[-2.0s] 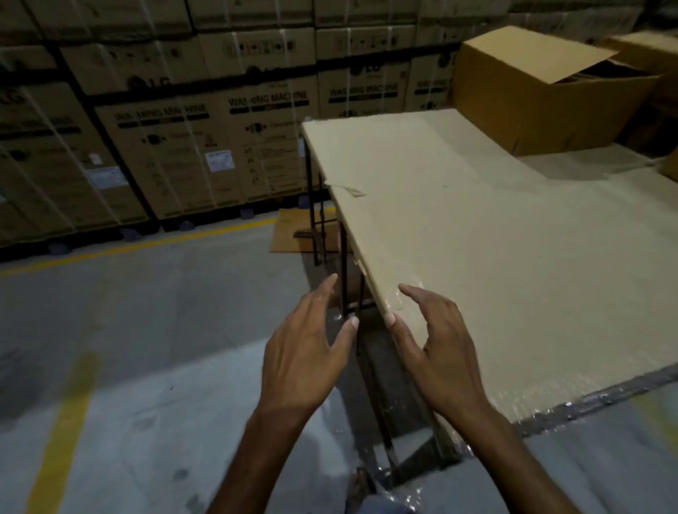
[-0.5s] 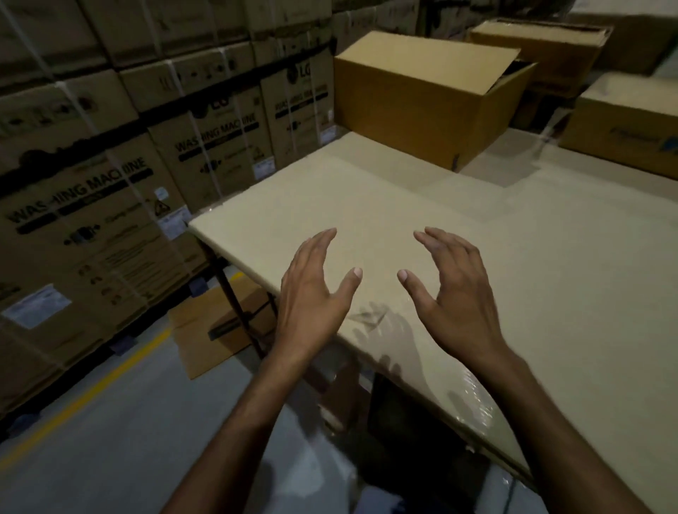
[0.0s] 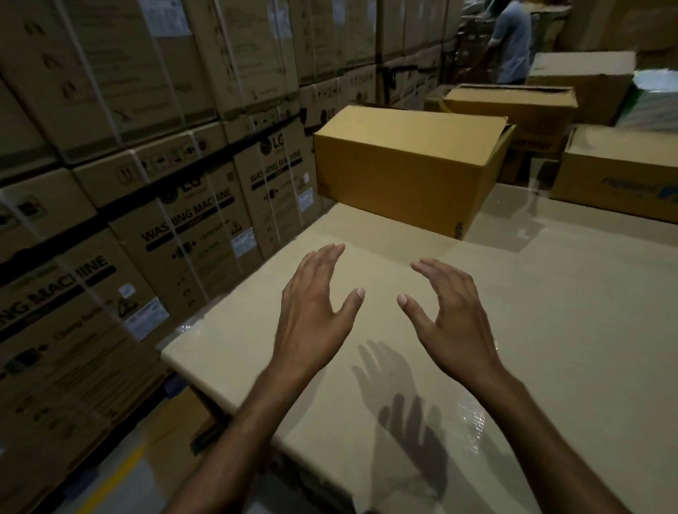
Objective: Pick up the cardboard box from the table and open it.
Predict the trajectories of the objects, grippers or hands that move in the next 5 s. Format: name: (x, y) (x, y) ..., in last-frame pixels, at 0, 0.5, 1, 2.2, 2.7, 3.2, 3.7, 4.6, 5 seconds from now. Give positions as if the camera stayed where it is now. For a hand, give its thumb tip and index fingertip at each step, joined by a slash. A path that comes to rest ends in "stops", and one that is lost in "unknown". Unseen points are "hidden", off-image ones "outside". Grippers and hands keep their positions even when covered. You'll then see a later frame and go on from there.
large plain cardboard box: (411, 167) (411, 167) (411, 167) (411, 175) (411, 174) (400, 182) (403, 167) (434, 278) (461, 355)
left hand: (360, 287)/(340, 242) (344, 199)/(338, 172) (312, 174)/(308, 156) (337, 131)/(328, 128) (341, 131)/(320, 128) (322, 135)/(307, 141) (280, 131)/(261, 132) (226, 245)/(197, 237) (287, 299)/(255, 289)
right hand: (403, 295)/(413, 264) (366, 210)/(377, 192) (338, 188)/(348, 176) (425, 142)/(449, 145) (448, 142)/(486, 158) (446, 148)/(467, 171) (465, 152)/(502, 179) outside outside

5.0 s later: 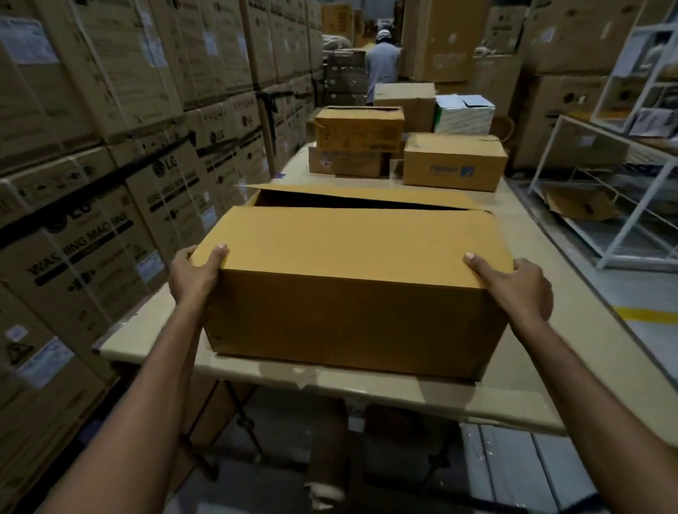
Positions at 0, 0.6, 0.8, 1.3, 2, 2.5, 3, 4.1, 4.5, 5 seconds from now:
large plain cardboard box: (352, 281) (396, 268) (401, 266) (421, 262) (659, 233) outside outside (632, 238) stops
left hand: (225, 242)/(197, 247) (384, 248)/(343, 240) (381, 252)/(357, 242) (413, 246)/(367, 255) (592, 301)/(539, 286) outside outside (656, 240)/(644, 254) (647, 242)/(628, 257) (647, 239)/(630, 248)
right hand: (471, 252)/(497, 277) (415, 201)/(408, 207) (402, 203)/(406, 210) (402, 194)/(413, 191) (602, 178)/(577, 157) outside outside/(670, 164) (576, 193)/(550, 188) stops

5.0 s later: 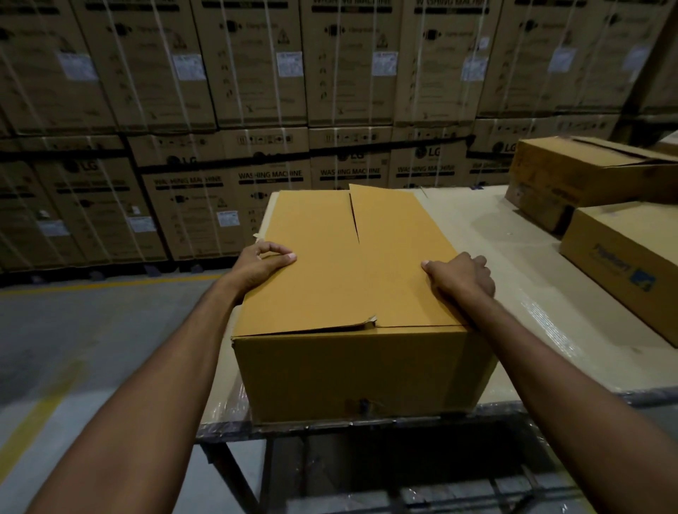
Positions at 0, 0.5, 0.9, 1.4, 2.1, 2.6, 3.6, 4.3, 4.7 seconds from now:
large plain cardboard box: (360, 305) (369, 306) (376, 310) (367, 299) (365, 312) (379, 307) (388, 303) (379, 310) (372, 310)
left hand: (296, 256)/(291, 255) (303, 256)/(295, 256) (322, 223)/(325, 234) (126, 196)/(143, 192) (244, 269)/(253, 264) (434, 204)/(417, 184) (445, 248)/(441, 250) (391, 187)/(378, 197) (426, 244)/(405, 258)
right hand: (426, 261)/(460, 263) (432, 259)/(457, 257) (341, 248)/(332, 239) (212, 272)/(215, 243) (288, 275)/(289, 264) (439, 230)/(439, 223) (477, 243)/(464, 239) (450, 185)/(446, 202) (501, 242)/(498, 252)

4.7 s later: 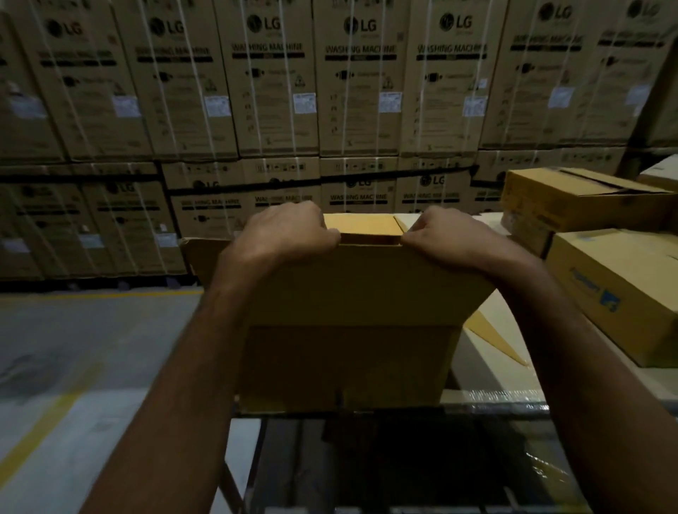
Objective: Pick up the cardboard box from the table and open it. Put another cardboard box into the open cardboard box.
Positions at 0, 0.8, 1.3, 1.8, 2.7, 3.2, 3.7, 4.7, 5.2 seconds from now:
large plain cardboard box: (344, 313) (337, 324) (337, 324) (336, 303) (335, 316) (349, 321) stops
left hand: (339, 241)/(326, 252) (346, 289)/(343, 293) (322, 238)/(320, 229) (308, 211)/(305, 205) (276, 243)/(278, 218) (329, 260)/(319, 241) (432, 293)/(432, 272) outside outside
right hand: (396, 242)/(401, 251) (383, 289)/(367, 273) (352, 251)/(349, 234) (352, 211)/(356, 205) (392, 245)/(391, 222) (408, 270)/(407, 252) (480, 303)/(471, 292) outside outside

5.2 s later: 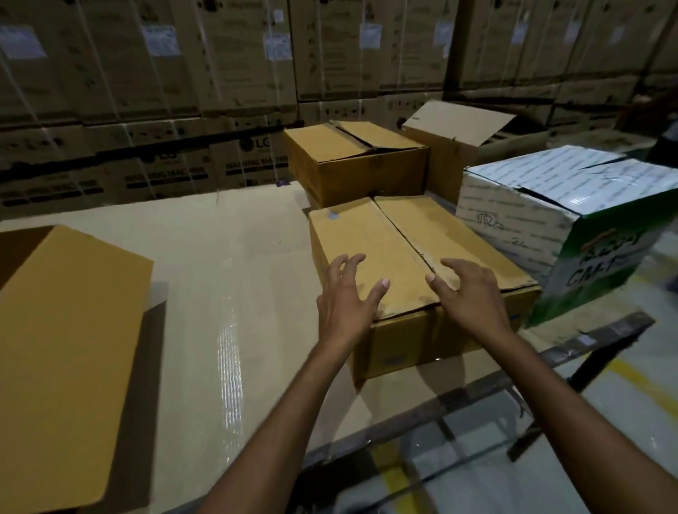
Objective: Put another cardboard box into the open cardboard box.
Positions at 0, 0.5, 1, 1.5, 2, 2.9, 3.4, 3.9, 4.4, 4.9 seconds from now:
smaller Flipkart cardboard box: (415, 278) (421, 276) (384, 288) (286, 253) (38, 123) outside outside outside outside outside
left hand: (386, 276)/(367, 252) (383, 273)/(357, 259) (328, 273)/(302, 265) (217, 268)/(179, 255) outside outside outside outside outside outside
right hand: (433, 272)/(441, 260) (434, 249)/(455, 238) (421, 254)/(434, 240) (348, 239)/(350, 214) (168, 129)/(195, 83) outside outside outside outside outside

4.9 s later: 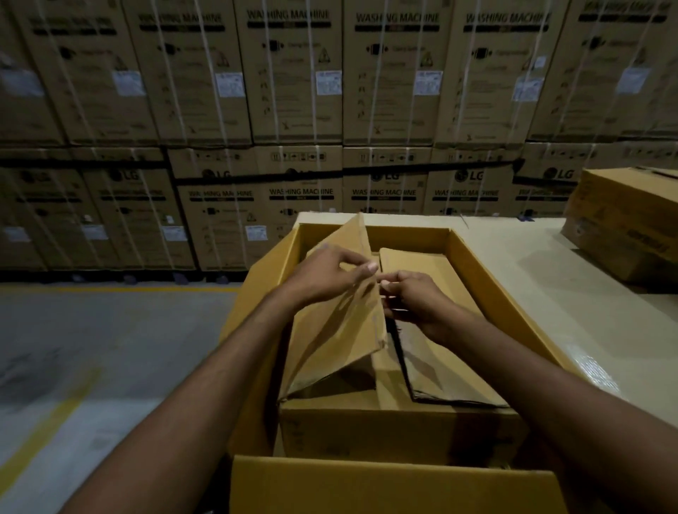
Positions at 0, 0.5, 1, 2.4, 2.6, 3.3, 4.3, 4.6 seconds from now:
smaller Flipkart cardboard box: (387, 350) (370, 342) (383, 344) (392, 345) (392, 345) (381, 321) (389, 337) (400, 325)
left hand: (375, 263)/(374, 265) (245, 246)/(254, 240) (375, 286)/(379, 285) (365, 318)/(363, 300) (352, 322)/(354, 298) (324, 244)/(327, 211) (358, 307)/(344, 315) (360, 284)/(334, 305)
right hand: (386, 287)/(371, 283) (286, 326)/(262, 302) (393, 343)/(393, 313) (427, 314)/(422, 313) (420, 314)/(411, 296) (418, 245)/(409, 212) (413, 306)/(431, 315) (453, 278)/(482, 296)

